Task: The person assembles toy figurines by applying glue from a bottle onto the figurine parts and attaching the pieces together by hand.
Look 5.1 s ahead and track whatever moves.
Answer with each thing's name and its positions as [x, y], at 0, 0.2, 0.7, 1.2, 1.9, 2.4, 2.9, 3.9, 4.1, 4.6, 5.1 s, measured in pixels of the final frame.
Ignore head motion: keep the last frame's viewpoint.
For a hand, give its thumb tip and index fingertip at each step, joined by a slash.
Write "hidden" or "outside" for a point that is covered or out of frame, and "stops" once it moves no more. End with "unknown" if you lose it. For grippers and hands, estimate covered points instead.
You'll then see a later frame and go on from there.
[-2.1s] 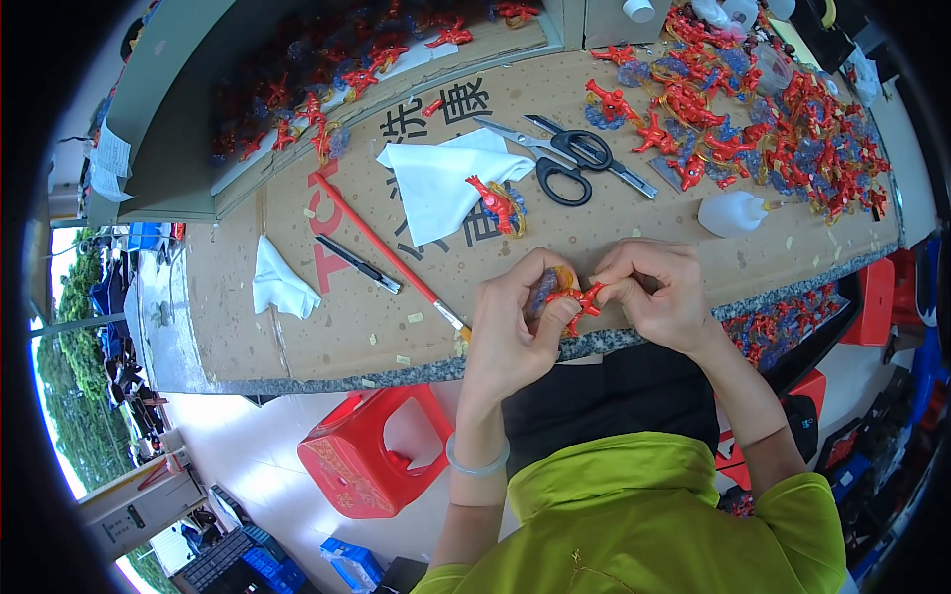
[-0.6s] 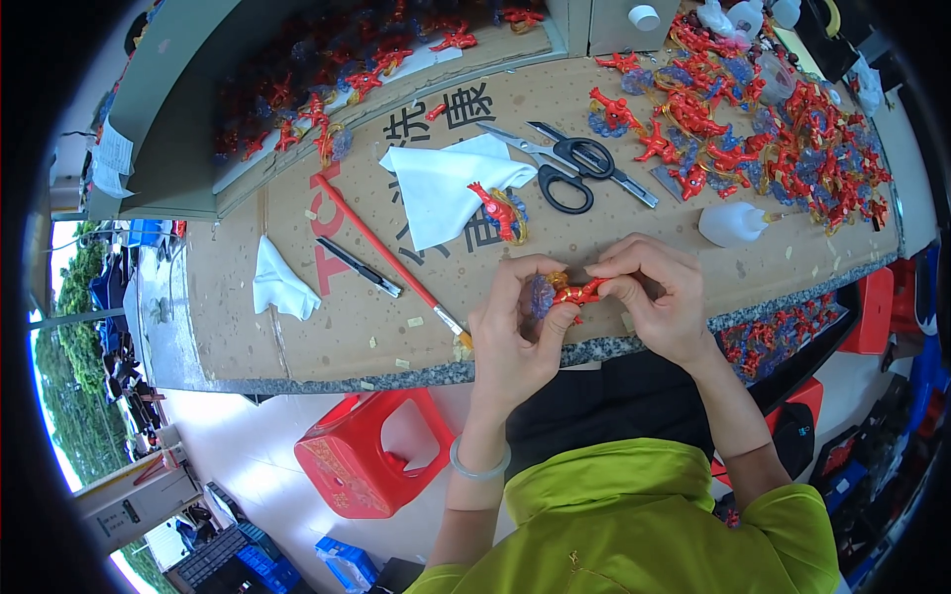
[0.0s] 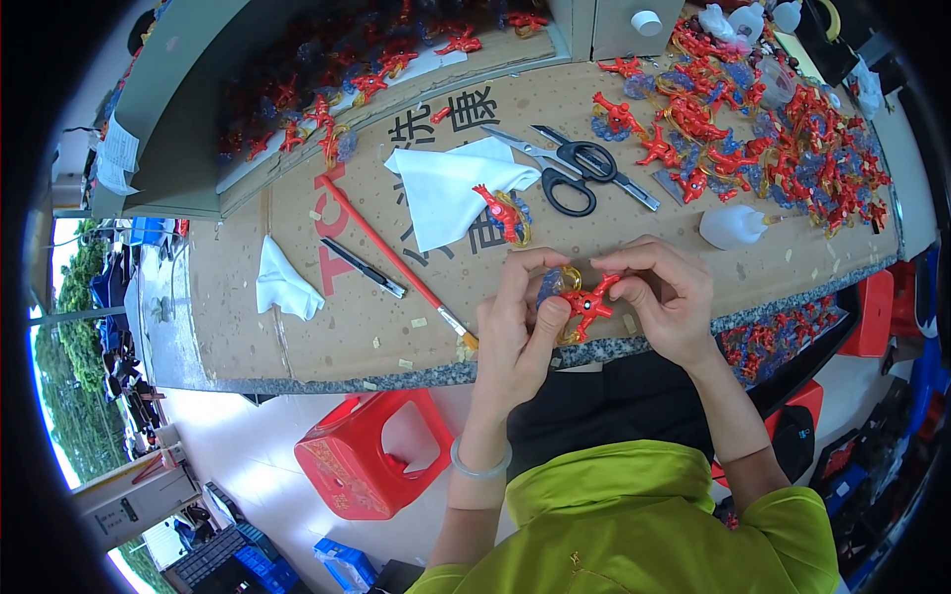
red figurine with amber ring and blue base: [581, 303] [580, 302] [579, 290] [577, 284] [574, 274] [576, 284] [572, 294] [648, 361] [725, 390] hidden hidden
left hand: [567, 290]/[554, 260] [554, 277]/[572, 273] [569, 294]/[563, 254] [568, 281]/[565, 264] [570, 280]/[550, 245] [573, 292]/[552, 280] [552, 308]/[539, 279] [542, 309]/[538, 235] [525, 303]/[521, 235] [465, 310]/[467, 263] outside
right hand: [611, 279]/[603, 265] [607, 287]/[601, 270] [605, 283]/[610, 277] [606, 282]/[608, 269] [606, 273]/[605, 259] [606, 292]/[608, 261] [601, 290]/[598, 272] [689, 349]/[692, 340] [745, 383]/[747, 376] [760, 333]/[760, 323] [577, 447]/[562, 437]

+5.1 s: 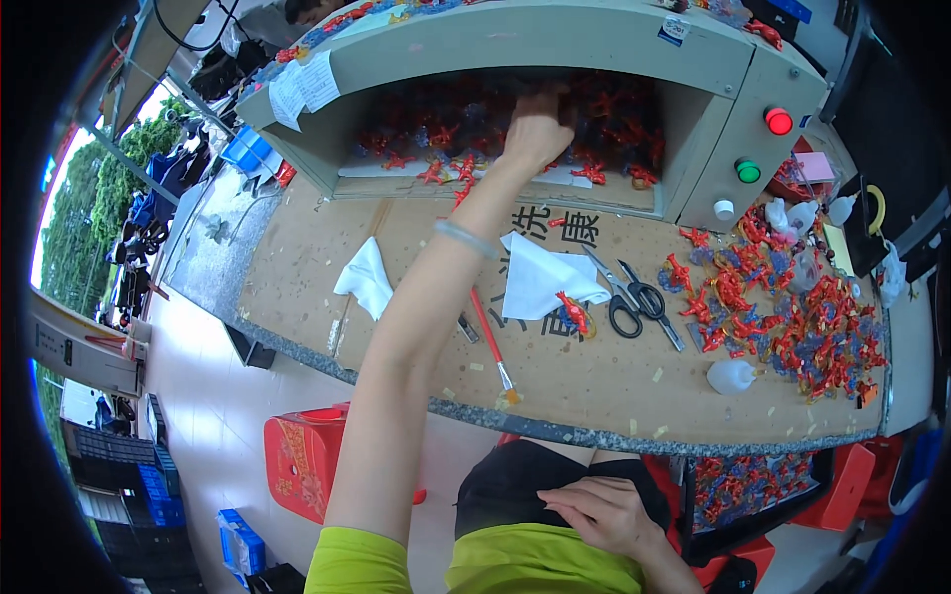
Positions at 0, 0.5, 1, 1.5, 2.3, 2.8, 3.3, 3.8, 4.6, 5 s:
red figurine with amber ring and blue base: hidden hidden hidden hidden [595, 472] [623, 464] [609, 460] [572, 450] [597, 451] [597, 452]
white plastic glue bottle with yellow nozzle: [730, 376] [730, 376] [730, 376] [730, 376] [730, 376] [730, 376] [730, 376] [730, 371] [677, 493] [672, 487]
left hand: [570, 110]/[568, 92] [567, 92]/[560, 92] [495, 107]/[490, 99] [439, 82]/[440, 80] [590, 485]/[586, 443] [616, 478]/[609, 432] [598, 467]/[613, 436] [548, 460]/[587, 441] [596, 463]/[603, 428] [598, 462]/[605, 430]
right hand: [557, 506]/[550, 492] [572, 501]/[568, 488] [567, 493]/[563, 481] [558, 503]/[551, 490] [624, 473]/[621, 460] [632, 435]/[625, 453] [733, 414]/[765, 395] [716, 375]/[743, 351] [658, 501]/[679, 475] [651, 495]/[674, 470]

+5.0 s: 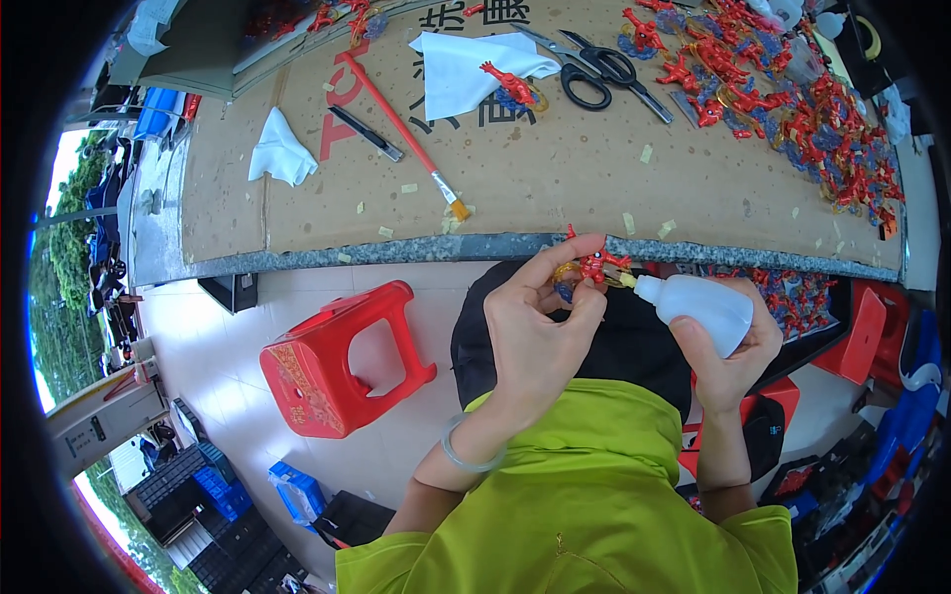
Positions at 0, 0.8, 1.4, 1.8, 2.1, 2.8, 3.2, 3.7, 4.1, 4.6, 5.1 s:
red figurine with amber ring and blue base: [590, 269] [594, 271] [593, 270] [587, 270] [583, 266] [570, 228] [594, 222] [594, 221] [587, 212] [583, 209] [581, 207]
white plastic glue bottle with yellow nozzle: [701, 309] [696, 311] [699, 310] [695, 310] [695, 309] [764, 185] [752, 169] stops
left hand: [594, 284]/[594, 238] [594, 287]/[598, 240] [595, 286]/[599, 239] [592, 285]/[594, 237] [587, 285]/[591, 236] [567, 251]/[510, 203] [577, 241]/[543, 194] [574, 233]/[555, 183] [569, 222]/[554, 174] stops
right hand: [673, 323]/[698, 285] [676, 321]/[689, 288] [668, 322]/[696, 286] [666, 322]/[695, 288] [665, 319]/[694, 288] [748, 193]/[757, 156] [720, 226]/[743, 197] [626, 213]/[621, 203] [617, 199]/[612, 195] stops

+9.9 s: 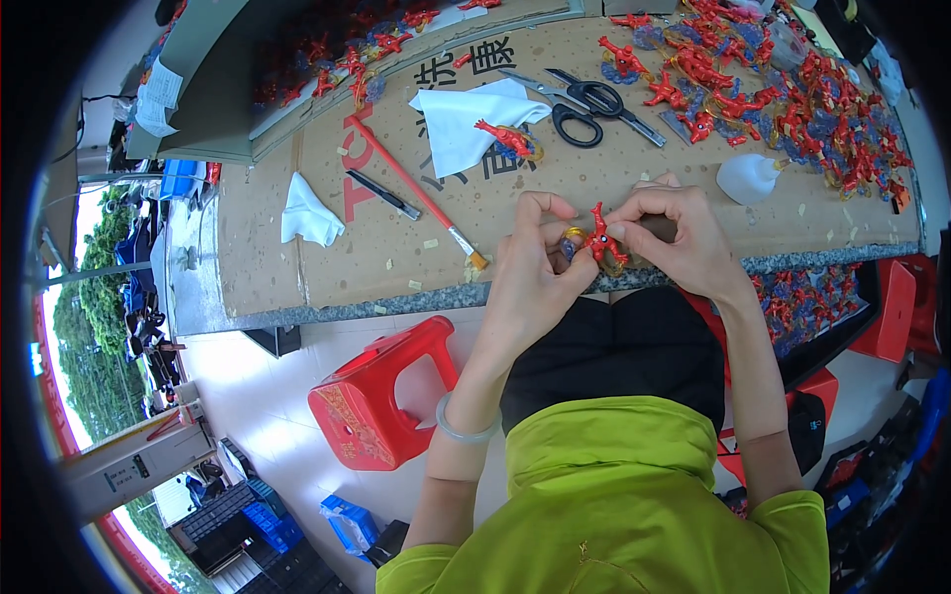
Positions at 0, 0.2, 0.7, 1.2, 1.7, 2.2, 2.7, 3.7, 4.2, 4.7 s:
red figurine with amber ring and blue base: [596, 244] [591, 242] [593, 277] [575, 275] [592, 263] [601, 272] [601, 275] [602, 271] [602, 270] [594, 258]
left hand: [587, 253]/[562, 214] [583, 251]/[560, 217] [572, 268]/[613, 261] [564, 252]/[599, 264] [584, 275]/[594, 257] [590, 275]/[606, 273] [571, 267]/[605, 283] [593, 282]/[580, 256] [594, 283]/[588, 264] [588, 274]/[569, 251]
right hand: [619, 230]/[616, 228] [619, 228]/[613, 223] [624, 250]/[611, 230] [600, 256]/[587, 246] [607, 240]/[608, 238] [608, 240]/[612, 251] [636, 227]/[626, 215] [639, 247]/[622, 247] [645, 252]/[622, 252] [619, 274]/[614, 237]

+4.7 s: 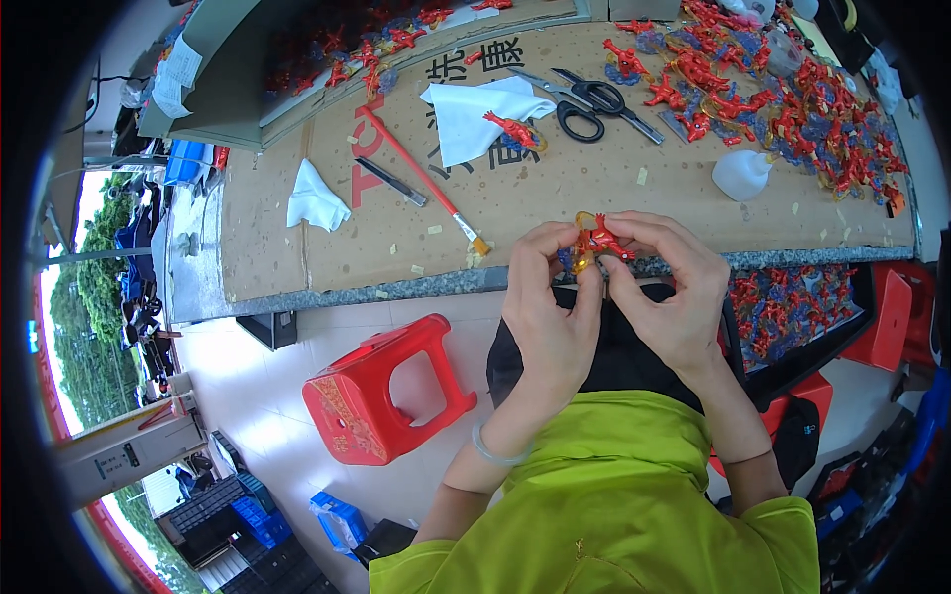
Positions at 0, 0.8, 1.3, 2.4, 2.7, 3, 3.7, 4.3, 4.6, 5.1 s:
red figurine with amber ring and blue base: [594, 245] [592, 244] [594, 247] [615, 277] [611, 291] [610, 276] [604, 237] [591, 227] stops
white plastic glue bottle with yellow nozzle: [741, 174] [741, 174] [741, 174] [741, 174] [741, 174] [741, 174] [753, 198] [713, 284] [716, 287] [713, 296]
left hand: [588, 262]/[570, 237] [583, 261]/[571, 253] [584, 265]/[573, 257] [575, 251]/[622, 257] [582, 246]/[618, 270] [569, 262]/[593, 267] [573, 254]/[579, 238] [575, 260]/[561, 249] stops
right hand: [618, 262]/[614, 224] [613, 254]/[611, 221] [616, 258]/[613, 219] [638, 242]/[627, 232] [630, 262]/[619, 249] [642, 250]/[632, 232] [734, 198]/[767, 161] [679, 305]/[707, 261] [683, 307]/[711, 263] [675, 314]/[708, 263]

